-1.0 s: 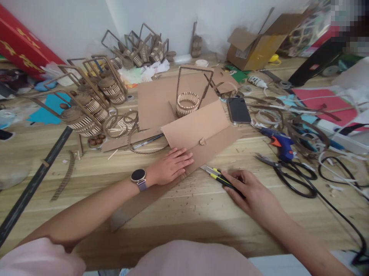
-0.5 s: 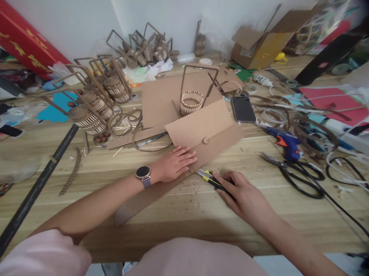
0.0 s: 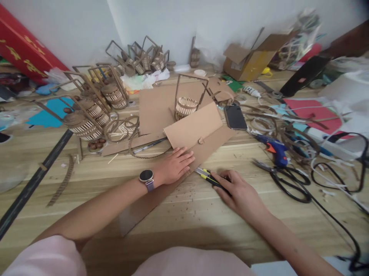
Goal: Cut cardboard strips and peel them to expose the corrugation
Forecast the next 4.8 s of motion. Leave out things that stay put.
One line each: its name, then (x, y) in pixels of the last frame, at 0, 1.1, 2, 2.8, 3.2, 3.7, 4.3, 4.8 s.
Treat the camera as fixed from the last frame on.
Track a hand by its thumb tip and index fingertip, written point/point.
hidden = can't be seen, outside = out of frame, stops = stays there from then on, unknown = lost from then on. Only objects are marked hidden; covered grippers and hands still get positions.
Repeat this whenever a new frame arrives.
yellow and black utility knife: (213, 180) (209, 186) (186, 207) (160, 229) (158, 229) (158, 232) (151, 242) (151, 242)
folded cardboard sheet with flap: (195, 149) (193, 152) (191, 153) (191, 155) (190, 155) (187, 157) stops
left hand: (190, 167)/(195, 158) (172, 181)/(180, 167) (173, 180)/(180, 167) (172, 179)/(180, 166) (172, 179)/(181, 166) (157, 194)/(167, 179) stops
right hand: (216, 186)/(210, 173) (215, 194)/(208, 180) (195, 213)/(185, 198) (171, 228)/(161, 216) (170, 229)/(161, 217) (169, 232)/(161, 217) (166, 240)/(157, 225) (164, 240)/(153, 229)

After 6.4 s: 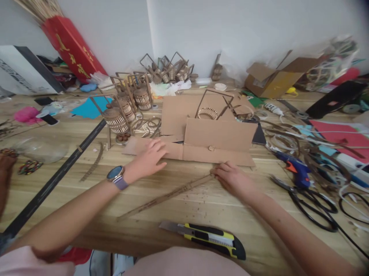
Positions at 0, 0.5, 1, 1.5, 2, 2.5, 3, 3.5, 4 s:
yellow and black utility knife: (208, 237) (208, 237) (208, 237) (202, 234) (211, 195) (210, 191) (207, 190) (187, 180) (187, 180)
long narrow cardboard strip: (176, 192) (189, 146) (204, 148) (180, 143) (181, 144) (184, 146) (183, 145) (178, 146) (180, 149)
left hand: (164, 161)/(167, 154) (198, 204)/(196, 214) (224, 199)/(220, 202) (195, 171)/(195, 179) (202, 173)/(198, 182) (202, 174)/(199, 184) (200, 174)/(201, 183) (197, 195)/(195, 202) (187, 198)/(188, 204)
right hand: (216, 174)/(210, 174) (206, 165)/(207, 168) (200, 139)/(202, 144) (212, 233)/(210, 227) (209, 196)/(208, 189) (203, 192)/(200, 191) (203, 192)/(196, 191) (201, 191)/(197, 191) (198, 193)/(193, 194)

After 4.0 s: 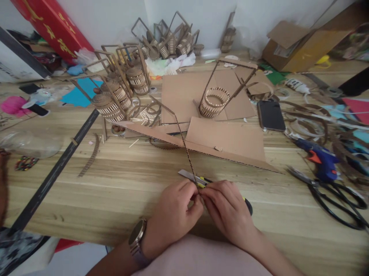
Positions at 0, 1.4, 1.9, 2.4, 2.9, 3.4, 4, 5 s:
long narrow cardboard strip: (183, 141) (188, 131) (224, 121) (223, 98) (222, 98) (223, 99) (226, 103) (230, 105)
left hand: (193, 196)/(194, 205) (206, 191)/(216, 197) (213, 189)/(223, 194) (209, 184)/(218, 193) (212, 189)/(221, 192) (212, 190)/(219, 199) (215, 192)/(218, 201) (217, 198)/(209, 212)
right hand: (207, 193)/(200, 194) (213, 199)/(203, 196) (217, 197)/(211, 192) (214, 190)/(207, 189) (221, 190)/(215, 193) (218, 192)/(210, 193) (217, 194)/(213, 197) (222, 197)/(219, 202)

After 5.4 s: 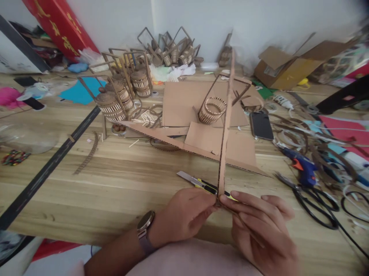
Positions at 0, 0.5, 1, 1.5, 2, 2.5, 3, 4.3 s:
long narrow cardboard strip: (227, 123) (178, 149) (188, 142) (187, 144) (188, 143) (188, 147) (187, 147) (190, 152)
left hand: (217, 209)/(216, 217) (205, 211)/(208, 217) (199, 188)/(205, 195) (196, 189)/(200, 199) (196, 184)/(202, 188) (197, 187)/(201, 196) (197, 184)/(201, 186) (194, 184)/(200, 188)
right hand: (234, 206)/(227, 218) (210, 215)/(207, 225) (204, 189)/(199, 191) (209, 181)/(204, 181) (200, 186)/(195, 186) (208, 181)/(202, 183) (204, 184)/(201, 186) (198, 184)/(196, 185)

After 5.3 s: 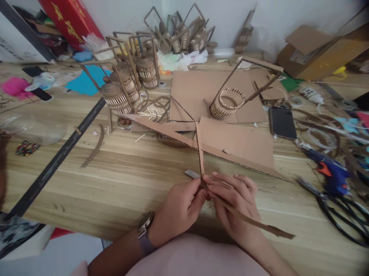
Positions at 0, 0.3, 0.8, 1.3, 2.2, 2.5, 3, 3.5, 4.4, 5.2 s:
long narrow cardboard strip: (201, 155) (202, 157) (207, 158) (208, 164) (208, 165) (207, 165) (207, 167) (209, 169) stops
left hand: (207, 190)/(211, 194) (208, 193)/(209, 203) (207, 188)/(210, 193) (208, 194)/(214, 198) (210, 191)/(215, 192) (206, 188)/(210, 192) (210, 190)/(215, 191) (207, 190)/(216, 195) (206, 191)/(215, 197) (208, 192)/(215, 200)
right hand: (212, 186)/(208, 191) (220, 184)/(211, 188) (213, 188)/(209, 191) (223, 184)/(217, 186) (219, 187)/(214, 189) (212, 187)/(209, 189) (218, 187)/(214, 191) (219, 184)/(214, 185) (218, 185)/(216, 187) (220, 185)/(217, 188)

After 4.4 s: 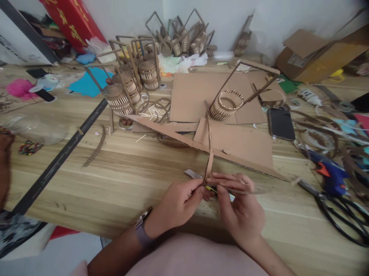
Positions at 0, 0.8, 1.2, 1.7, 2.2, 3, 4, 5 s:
right hand: (218, 183)/(215, 186) (220, 184)/(217, 186) (209, 187)/(210, 190) (218, 184)/(216, 187) (212, 185)/(209, 187) (212, 186)/(207, 187) (217, 186)/(211, 185) (216, 186)/(214, 191)

